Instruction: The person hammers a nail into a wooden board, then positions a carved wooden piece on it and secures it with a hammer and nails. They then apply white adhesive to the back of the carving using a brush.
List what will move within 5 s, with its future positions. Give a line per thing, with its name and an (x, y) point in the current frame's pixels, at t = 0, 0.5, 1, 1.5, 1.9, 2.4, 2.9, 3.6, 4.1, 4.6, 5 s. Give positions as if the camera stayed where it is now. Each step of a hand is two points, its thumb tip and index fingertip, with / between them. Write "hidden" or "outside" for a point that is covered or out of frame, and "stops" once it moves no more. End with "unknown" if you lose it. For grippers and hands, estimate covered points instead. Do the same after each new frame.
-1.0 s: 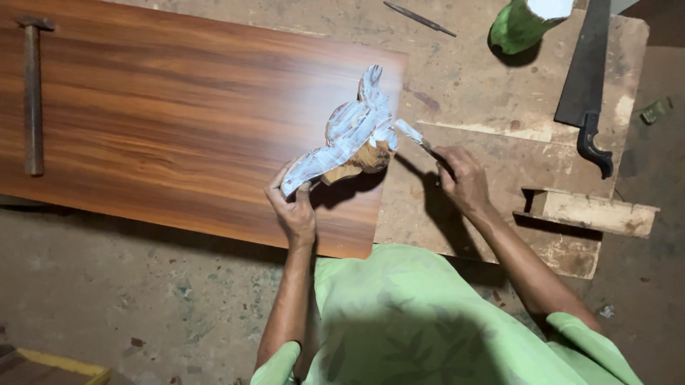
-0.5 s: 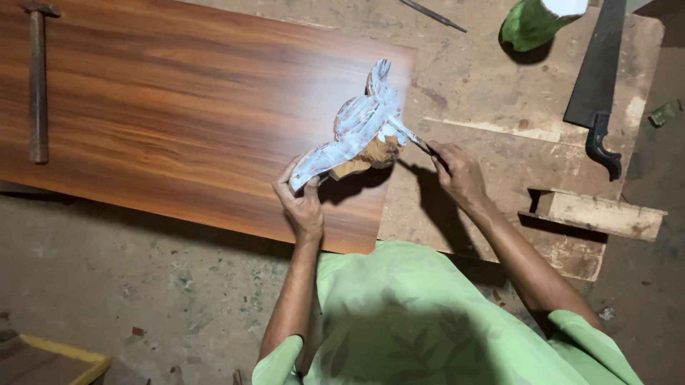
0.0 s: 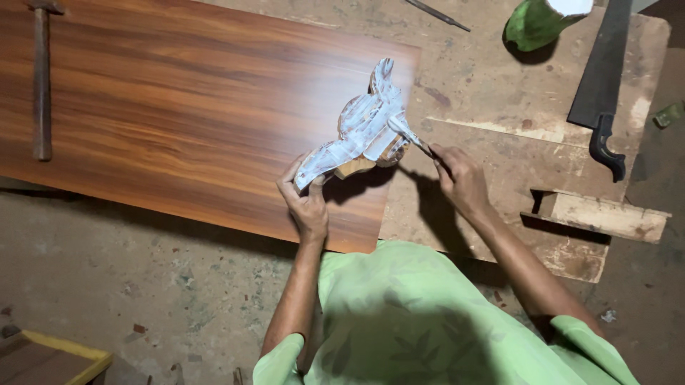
carved wooden ornament: (362, 129) (365, 129) (370, 128) (371, 130) (370, 128) (368, 138) (370, 129) (389, 138) stops
thin glue brush: (425, 147) (434, 157) (439, 173) (432, 171) (439, 154) (602, 51) outside (625, 61) (428, 176) (434, 169) (435, 193)
left hand: (321, 177)/(299, 162) (321, 176)/(299, 161) (323, 173)/(300, 158) (325, 173)/(303, 158) (322, 174)/(302, 159) (319, 173)/(303, 162) (322, 176)/(303, 169) (345, 183)/(324, 171) (358, 192)/(327, 174) (358, 188)/(330, 170) (362, 189)/(333, 172)
right hand: (438, 162)/(432, 149) (447, 175)/(441, 159) (455, 190)/(447, 173) (448, 185)/(440, 169) (453, 175)/(447, 159) (606, 77)/(604, 50) outside (628, 52)/(625, 41) (441, 193)/(437, 172) (448, 191)/(442, 170) (447, 211)/(439, 190)

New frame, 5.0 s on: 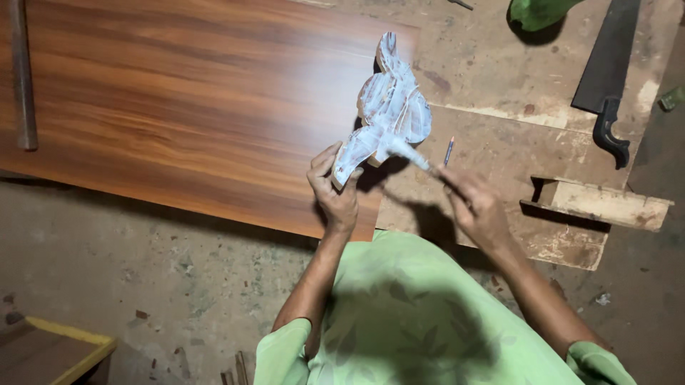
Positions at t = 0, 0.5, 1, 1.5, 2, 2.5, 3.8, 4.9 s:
carved wooden ornament: (386, 113) (383, 116) (386, 114) (389, 106) (394, 99) (374, 110) (379, 108) (278, 107)
thin glue brush: (436, 173) (438, 177) (437, 136) (422, 143) (422, 131) outside outside hidden
left hand: (361, 173)/(331, 157) (359, 175)/(329, 160) (362, 172)/(332, 157) (360, 168)/(330, 153) (364, 156)/(332, 141) (332, 165)/(306, 155) (334, 151)/(312, 140) (232, 206)/(223, 190)
right hand: (449, 192)/(440, 170) (450, 193)/(442, 170) (449, 159)/(442, 138) (441, 164)/(429, 141) (444, 142)/(431, 117) (608, 0)/outside outside (268, 186)/(255, 130)

